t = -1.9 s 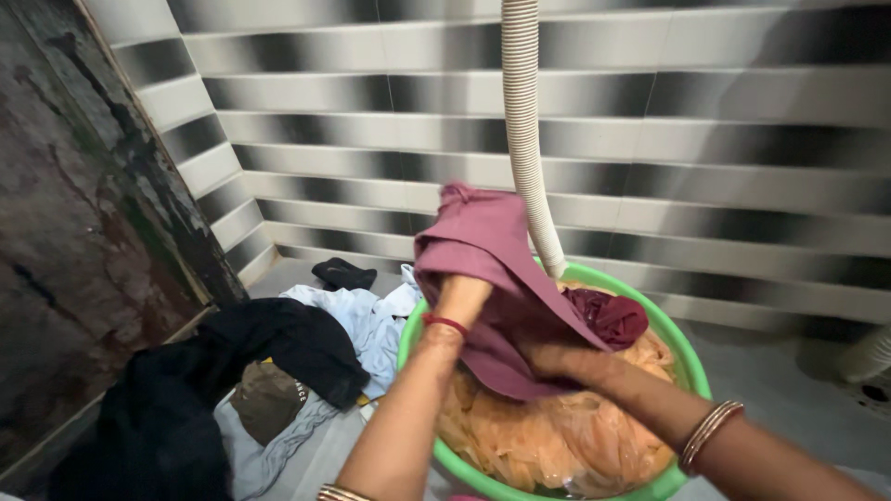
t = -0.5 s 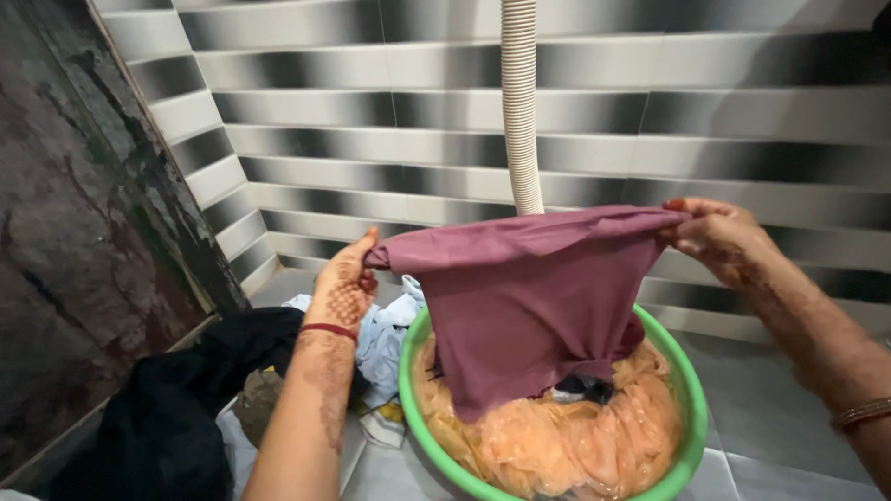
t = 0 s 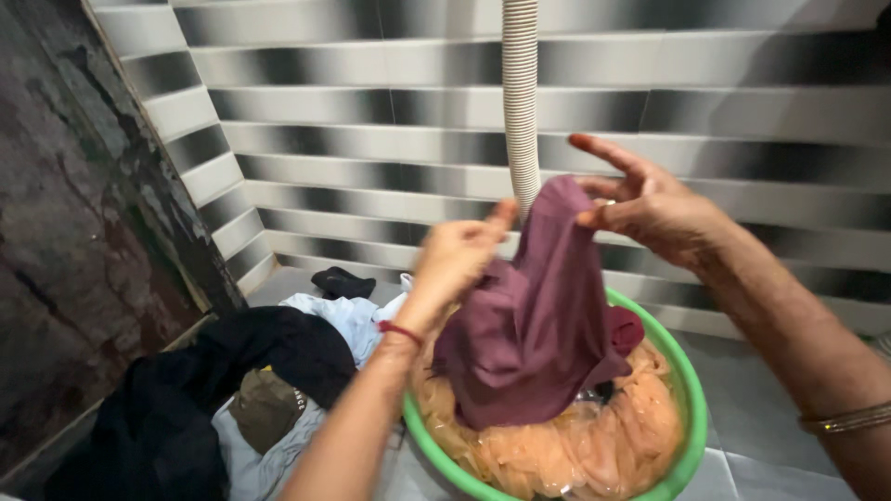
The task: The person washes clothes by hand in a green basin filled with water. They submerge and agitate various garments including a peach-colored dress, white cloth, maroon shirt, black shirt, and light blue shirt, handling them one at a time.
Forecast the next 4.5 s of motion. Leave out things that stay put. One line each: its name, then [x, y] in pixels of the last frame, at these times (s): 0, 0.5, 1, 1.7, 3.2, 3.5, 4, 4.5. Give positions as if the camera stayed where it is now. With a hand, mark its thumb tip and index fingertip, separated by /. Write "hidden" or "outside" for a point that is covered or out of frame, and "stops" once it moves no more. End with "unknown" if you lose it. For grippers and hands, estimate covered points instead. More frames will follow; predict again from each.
mauve top: [532, 320] [508, 331] [586, 312] [562, 401] [619, 408] stops
large black garment: [181, 390] [181, 390] [181, 390] [181, 390] [181, 390] [135, 405] [156, 417] [156, 417]
left hand: [505, 213]/[494, 255] [514, 219]/[525, 220] [514, 203]/[502, 204] [553, 449]/[549, 369] [346, 445]/[329, 409] [340, 406]/[318, 406] [302, 396]/[293, 378] [279, 405]/[268, 411]
right hand: [594, 223]/[573, 143] [551, 239]/[534, 199] [736, 106]/[720, 110] [587, 448]/[565, 384] [344, 401]/[342, 388] [349, 398]/[341, 376] [350, 414]/[348, 400] [350, 427]/[346, 415]

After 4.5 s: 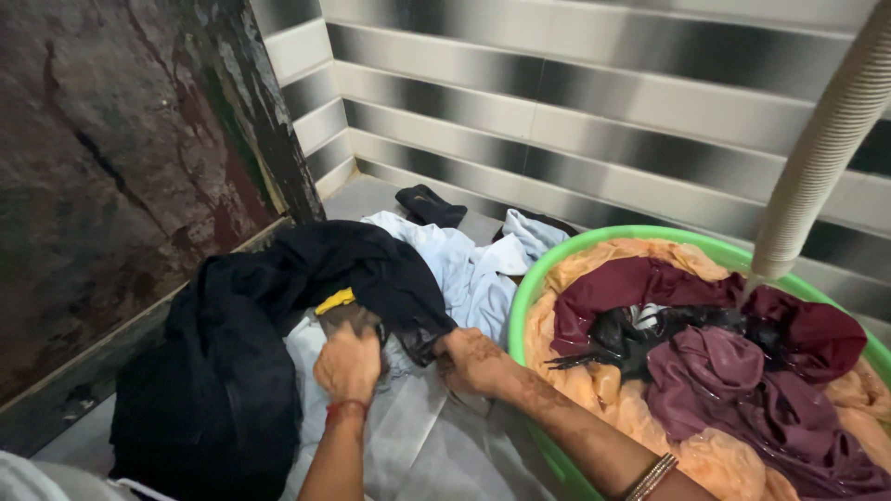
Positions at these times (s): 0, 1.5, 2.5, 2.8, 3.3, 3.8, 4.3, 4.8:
dark brown printed T-shirt: [348, 321] [770, 422] [717, 374] [724, 428] [699, 425] [701, 414] [703, 388] [703, 388]
large black garment: [251, 323] [277, 348] stops
left hand: [370, 326]/[355, 327] [676, 409]/[643, 340] [650, 448]/[654, 396] [649, 431]/[634, 399] [635, 431]/[666, 354] [621, 351]/[618, 343] [430, 367]/[444, 338] [448, 356]/[416, 298]
right hand: [445, 368]/[440, 353] [851, 471]/[761, 373] [696, 436]/[663, 366] [707, 437]/[675, 351] [677, 423]/[673, 345] [678, 332]/[676, 324] [475, 325]/[468, 274] [463, 262]/[468, 246]

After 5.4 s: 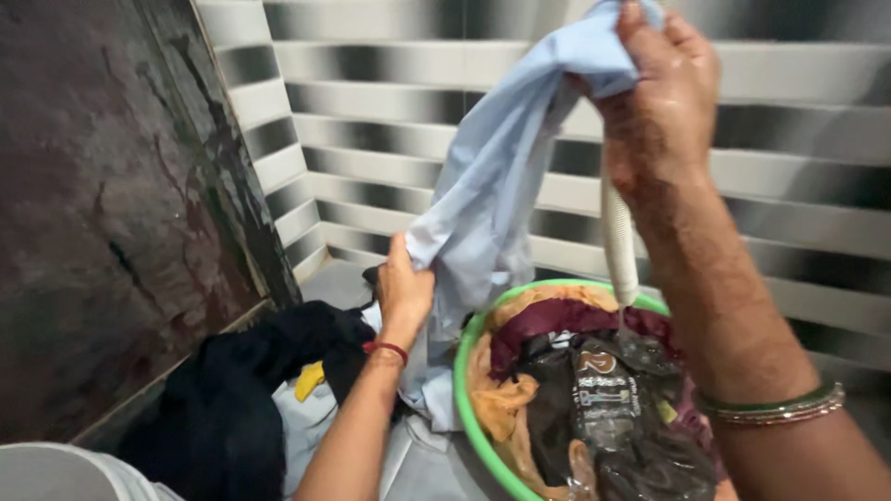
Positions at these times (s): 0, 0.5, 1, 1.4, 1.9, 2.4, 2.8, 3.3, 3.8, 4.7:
light blue shirt: [490, 202] [482, 173] [477, 305] [509, 244] [520, 252] [559, 324] [566, 323] [551, 389] [525, 399] [480, 250]
left hand: [423, 261]/[413, 232] [436, 107]/[449, 103] [477, 161]/[485, 175] [472, 144]/[437, 124] [468, 139]/[476, 145] [574, 347]/[515, 256] [463, 263]/[473, 261] [489, 364]/[475, 313] [534, 416]/[498, 396] [466, 59]/[457, 70]
right hand: [635, 10]/[618, 19] [787, 31]/[707, 56] [531, 292]/[521, 242] [636, 137]/[631, 138] [724, 73]/[718, 78] [634, 159]/[617, 166] [708, 138]/[697, 151] [590, 280]/[596, 263] [551, 395]/[563, 359] [574, 252]/[562, 248]

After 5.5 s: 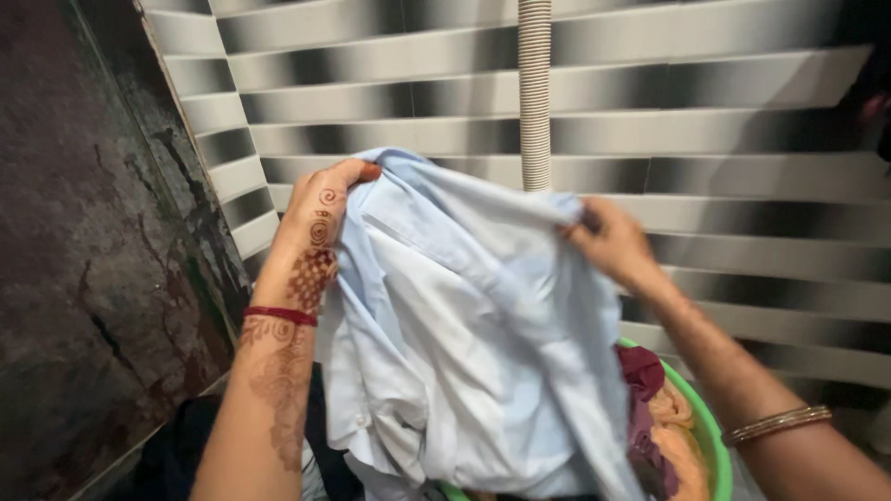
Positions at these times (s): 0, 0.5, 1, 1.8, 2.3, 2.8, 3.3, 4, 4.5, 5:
light blue shirt: [473, 327] [437, 414] [495, 448] [500, 436] [503, 438] [507, 432] [517, 435] [499, 422] [504, 417] [507, 399]
left hand: [361, 159]/[378, 166] [382, 233]/[380, 252] [518, 427]/[491, 393] [456, 309]/[458, 307] [437, 301]/[437, 300] [547, 313]/[530, 286] [523, 281]/[517, 254] [529, 232]/[517, 223] [497, 231]/[497, 237] [494, 255]/[477, 258]
right hand: [558, 227]/[563, 208] outside/[546, 477] outside [510, 364]/[495, 342] [509, 364]/[501, 345] [559, 263]/[555, 244] [545, 268]/[534, 246] [567, 237]/[551, 215] [552, 239]/[571, 217] [571, 229]/[559, 222]

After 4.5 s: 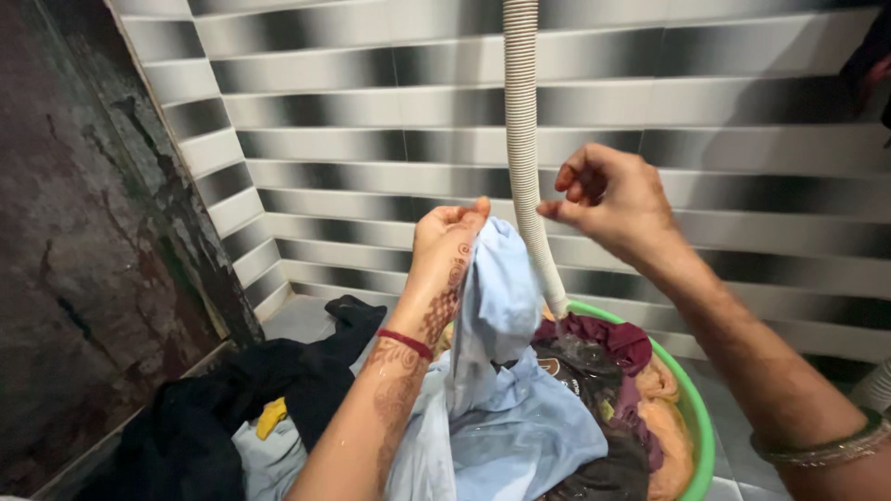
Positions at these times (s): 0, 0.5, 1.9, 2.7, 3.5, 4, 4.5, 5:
light blue shirt: [490, 397] [494, 378] [510, 366] [482, 401] [500, 340] [531, 287] [579, 260] [528, 277]
left hand: [482, 210]/[482, 216] [480, 234]/[462, 237] [487, 202]/[480, 188] [404, 319]/[413, 324] [470, 179]/[477, 190] [477, 342]/[440, 323] [445, 204]/[459, 208] [335, 112]/[303, 131]
right hand: [538, 217]/[557, 194] [558, 207]/[545, 199] [597, 183]/[583, 187] [525, 367]/[526, 360] [535, 292]/[540, 238] [565, 159]/[564, 145] [698, 81]/[699, 73] [661, 164]/[671, 151]

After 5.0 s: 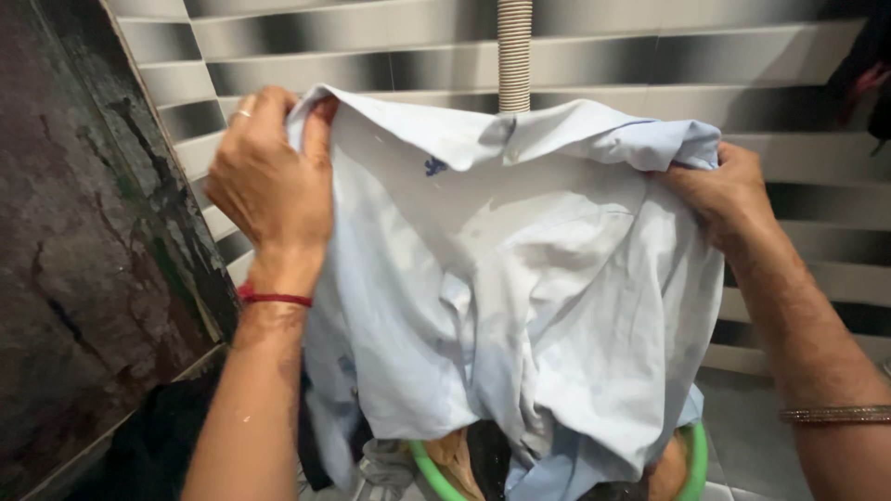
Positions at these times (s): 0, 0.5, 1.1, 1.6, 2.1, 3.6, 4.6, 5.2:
light blue shirt: [522, 278] [543, 406] [546, 360] [532, 376] [539, 384] [540, 395] [532, 388] [534, 384]
left hand: [334, 109]/[302, 127] [492, 400]/[455, 419] [454, 168]/[460, 188] [426, 221]/[432, 224] [533, 222]/[523, 214] [540, 249]/[541, 237] [520, 231]/[502, 214] [497, 254]/[482, 231]
right hand: [655, 169]/[666, 157] [582, 310]/[597, 280] [510, 356]/[518, 331] [563, 232]/[552, 233] [574, 181]/[551, 190] [539, 220]/[525, 203] [545, 198]/[547, 178] [554, 215]/[554, 196]

